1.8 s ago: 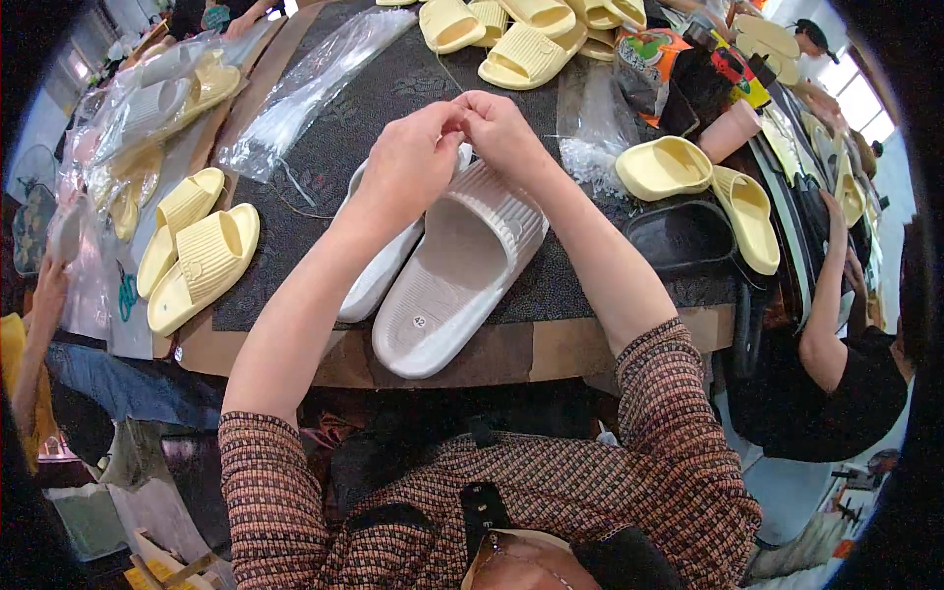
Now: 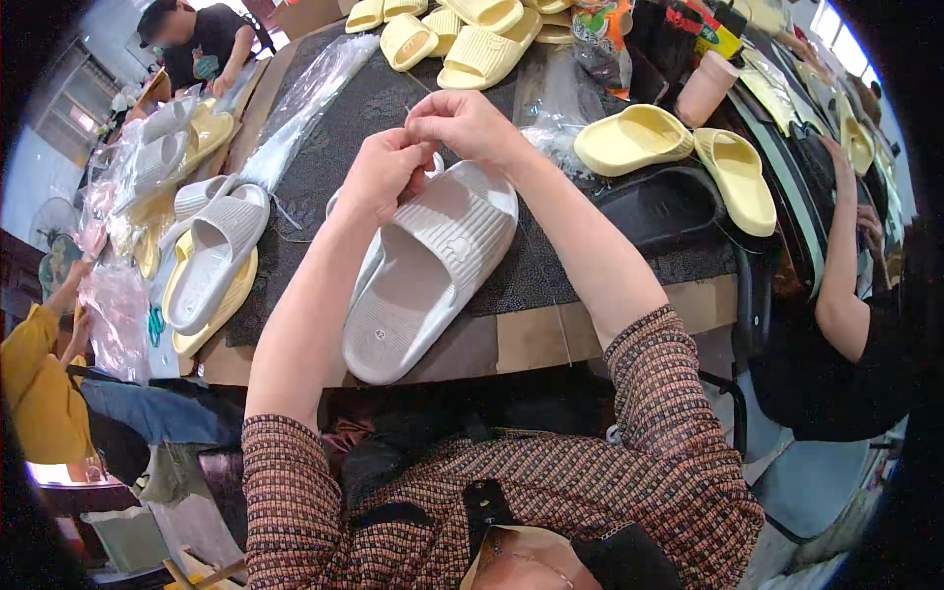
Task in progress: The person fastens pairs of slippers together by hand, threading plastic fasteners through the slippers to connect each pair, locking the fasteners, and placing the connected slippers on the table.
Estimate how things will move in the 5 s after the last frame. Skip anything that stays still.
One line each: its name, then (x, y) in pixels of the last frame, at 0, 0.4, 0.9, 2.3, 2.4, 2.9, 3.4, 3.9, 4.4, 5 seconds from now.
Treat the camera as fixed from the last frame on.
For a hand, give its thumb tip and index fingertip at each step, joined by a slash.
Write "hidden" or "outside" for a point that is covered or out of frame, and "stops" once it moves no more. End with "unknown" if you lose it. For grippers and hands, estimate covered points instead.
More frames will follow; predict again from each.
clear plastic fastener string: (417, 130) (420, 127) (418, 126) (412, 124) (412, 123) (413, 127) (412, 127) (409, 119) (415, 114) (279, 165)
left hand: (434, 144)/(434, 151) (420, 136)/(425, 139) (416, 134)/(422, 137) (409, 130)/(416, 132) (409, 130)/(416, 131) (406, 132)/(415, 137) (411, 130)/(413, 133) (398, 129)/(400, 126) (258, 100)/(266, 96) (268, 178)/(265, 171)
right hand: (410, 124)/(406, 122) (422, 109)/(419, 111) (421, 121)/(417, 121) (422, 128)/(417, 125) (422, 128)/(416, 125) (422, 128)/(413, 125) (422, 125)/(415, 124) (422, 119)/(421, 119) (433, 114)/(428, 109) (401, 165)/(392, 162)

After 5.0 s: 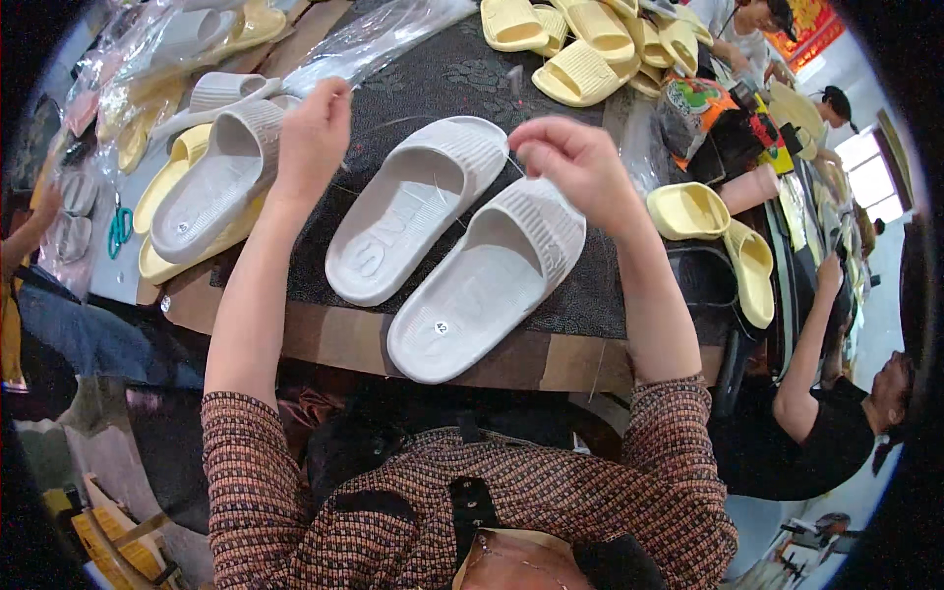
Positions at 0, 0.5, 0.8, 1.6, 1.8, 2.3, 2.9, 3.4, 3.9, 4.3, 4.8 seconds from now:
grey slipper: (413, 206) (413, 206) (425, 206) (743, 210) (734, 214) (709, 206) (721, 233) (721, 233) hidden hidden hidden
grey slipper: (490, 280) (481, 283) (488, 276) (768, 291) (764, 288) (738, 293) (749, 334) (749, 334) hidden hidden hidden
grey slipper: (218, 177) (218, 177) (218, 177) (218, 177) (218, 177) (218, 177) (218, 177) (218, 177) (218, 177) (218, 177) (255, 167)
clear plastic fastener string: (358, 88) (357, 118) (354, 116) (360, 124) (369, 124) (359, 128) (455, 201) (473, 191) (464, 218) (463, 228) (460, 232)
left hand: (338, 97)/(338, 88) (346, 123)/(346, 121) (342, 121)/(344, 116) (345, 128)/(346, 124) (354, 126)/(357, 124) (350, 131)/(351, 128) (441, 211)/(447, 180) (441, 213)/(450, 169) (211, 158)/(197, 128) (183, 163)/(163, 140) (200, 185)/(196, 178)
right hand: (525, 156)/(510, 147) (495, 249)/(470, 203) (504, 229)/(502, 211) (785, 240)/(780, 221) (781, 258)/(776, 238) (760, 231)/(755, 211) (464, 223)/(463, 210) (509, 179)/(494, 182) (521, 170)/(513, 170) (526, 172)/(512, 174) (517, 173)/(504, 179)

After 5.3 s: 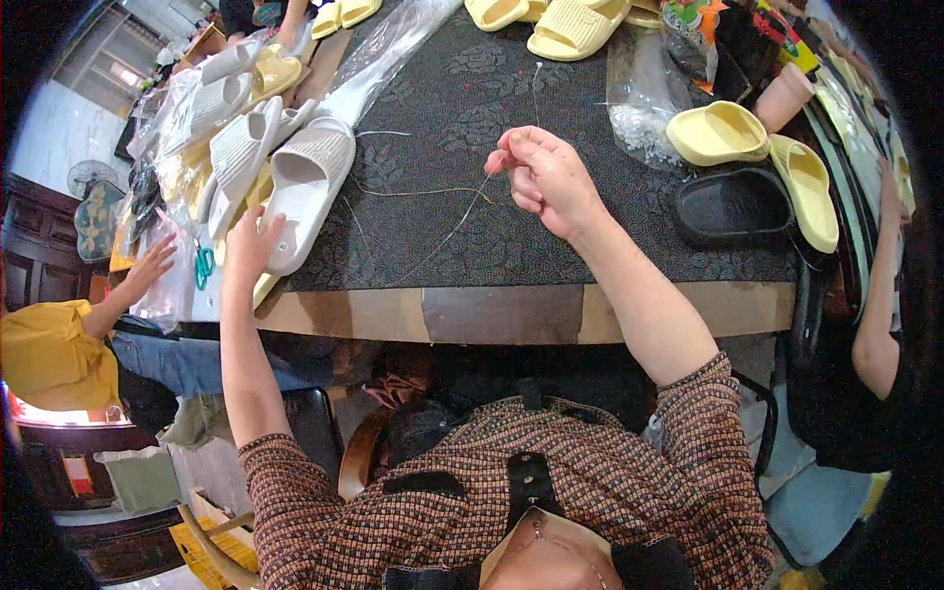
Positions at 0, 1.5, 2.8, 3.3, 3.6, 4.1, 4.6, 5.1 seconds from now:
grey slipper: hidden (439, 127) (445, 221) (449, 225) (454, 233) stops
grey slipper: (305, 192) (499, 197) (525, 236) (533, 244) stops
clear plastic fastener string: (475, 201) (573, 107) (536, 91) (501, 124) (504, 105) (522, 126) (527, 137) (528, 137)
left hand: (275, 213)/(261, 207) (420, 189)/(405, 160) (483, 207)/(466, 208) (456, 182)/(456, 168) (486, 111)/(486, 98) (511, 121)/(515, 121) (519, 132)/(522, 135) (517, 131)/(521, 130)
right hand: (516, 136)/(505, 143) (592, 90)/(577, 92) (542, 87)/(540, 85) (511, 141)/(515, 141) (523, 108)/(516, 115) (533, 135)/(532, 142) (539, 145)/(537, 150) (541, 142)/(539, 148)

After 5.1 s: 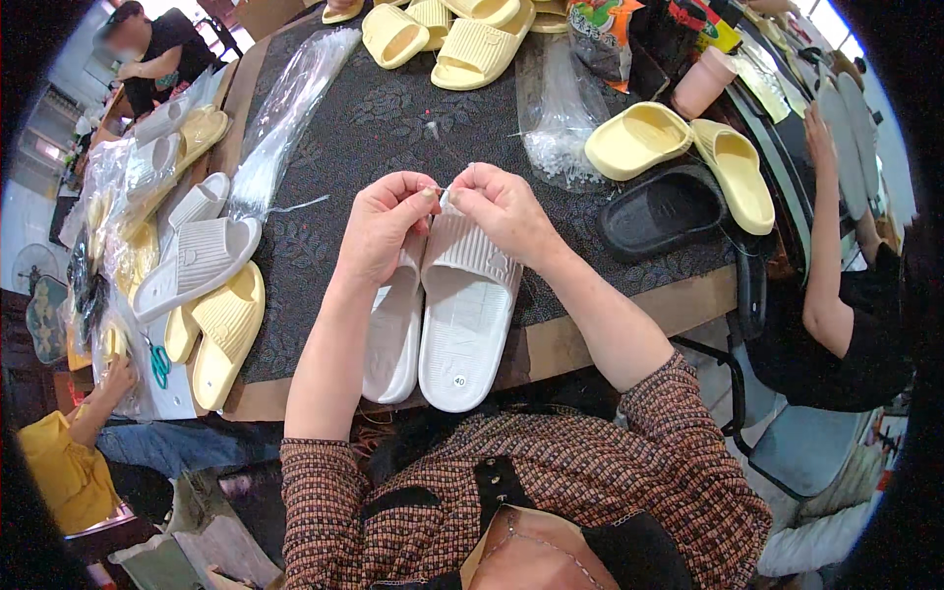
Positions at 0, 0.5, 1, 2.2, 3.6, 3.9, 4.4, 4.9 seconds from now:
grey slipper: (394, 305) (394, 305) (394, 305) (394, 305) (394, 298) (395, 298) (451, 263) (594, 196)
grey slipper: (469, 305) (469, 305) (469, 305) (469, 305) (467, 265) (468, 265) (482, 190) (550, 87)
clear plastic fastener string: (444, 193) (444, 194) (444, 193) (450, 186) (320, 202) (315, 202) (318, 200) (307, 209)
left hand: (433, 191)/(436, 188) (436, 196)/(438, 194) (437, 192)/(442, 192) (443, 184)/(445, 191) (343, 208)/(347, 200) (338, 205)/(348, 198) (349, 202)/(357, 195) (342, 207)/(352, 205)
right hand: (458, 195)/(456, 200) (457, 198)/(456, 203) (453, 196)/(454, 201) (457, 193)/(456, 200) (436, 266)/(455, 256) (429, 271)/(451, 265) (474, 221)/(491, 225) (621, 182)/(621, 162)

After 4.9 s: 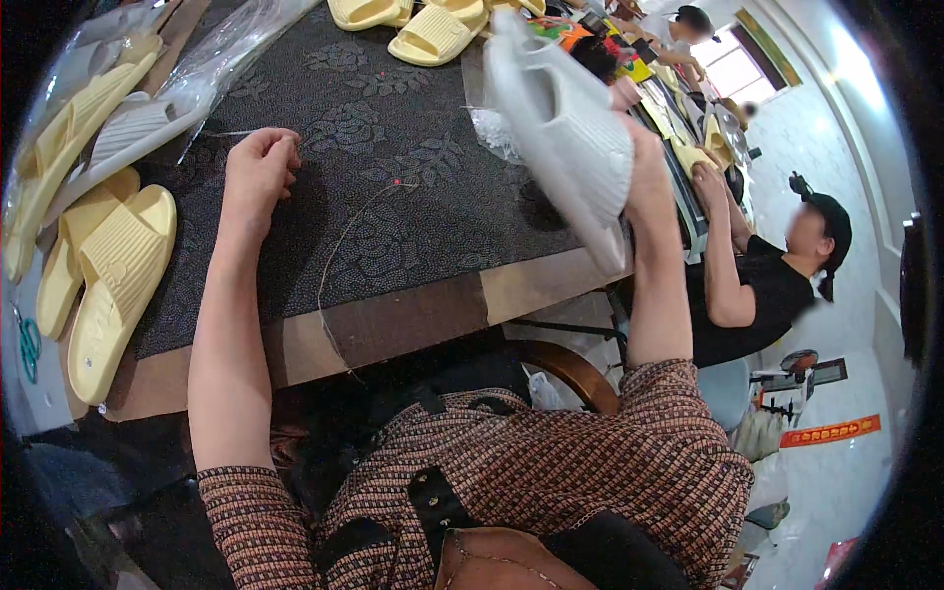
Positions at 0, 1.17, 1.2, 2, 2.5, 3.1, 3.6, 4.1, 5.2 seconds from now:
grey slipper: (568, 147) (583, 161) stops
grey slipper: (538, 66) (636, 165) stops
yellow slipper: hidden hidden hidden (60, 125) (45, 159) (38, 169) (112, 88) (305, 128) (335, 189)
yellow slipper: (71, 136) (71, 136) (71, 136) (88, 115) (92, 130) (75, 136) (189, 109) (403, 154) (455, 162)
clear plastic fastener string: (251, 133) (247, 137) (248, 133) (340, 245) (345, 239) (345, 228) (355, 209) (414, 125) (409, 158)
right hand: (588, 141)/(585, 129) (366, 185)/(346, 191) (362, 191)/(344, 197) (364, 221)/(347, 230) (369, 219)/(353, 226) (369, 203)/(351, 212) (387, 180)/(367, 190) (438, 125)/(414, 128) (451, 122)/(423, 125)

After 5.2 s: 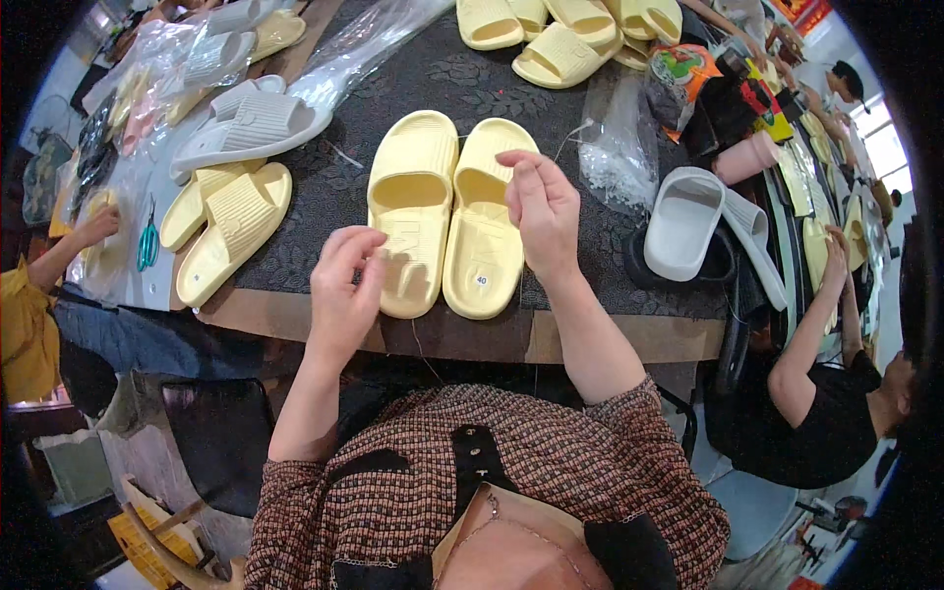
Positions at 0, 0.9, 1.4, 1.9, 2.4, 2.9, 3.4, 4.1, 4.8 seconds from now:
yellow slipper: (410, 211) (410, 211) (410, 211) (410, 211) (454, 206) (679, 186) (729, 207) (728, 188) (728, 188)
yellow slipper: (488, 218) (488, 218) (488, 218) (487, 216) (530, 182) (749, 164) (771, 240) (762, 236) (762, 236)
clear plastic fastener string: (479, 192) (450, 262) (469, 230) (290, 261) (292, 236) (287, 233) (295, 231) (322, 240) (418, 178)
left hand: (381, 255)/(383, 237) (462, 290)/(474, 291) (378, 271)/(383, 267) (278, 249)/(284, 246) (288, 253)/(290, 248) (283, 253)/(287, 248) (287, 254)/(290, 249) (304, 248)/(306, 245) (256, 421)/(255, 291)
right hand: (525, 163)/(501, 161) (459, 224)/(438, 217) (589, 154)/(565, 140) (458, 214)/(454, 185) (497, 192)/(504, 187) (734, 198)/(735, 199) (758, 216)/(755, 217) (663, 244)/(641, 206) (499, 213)/(489, 214)

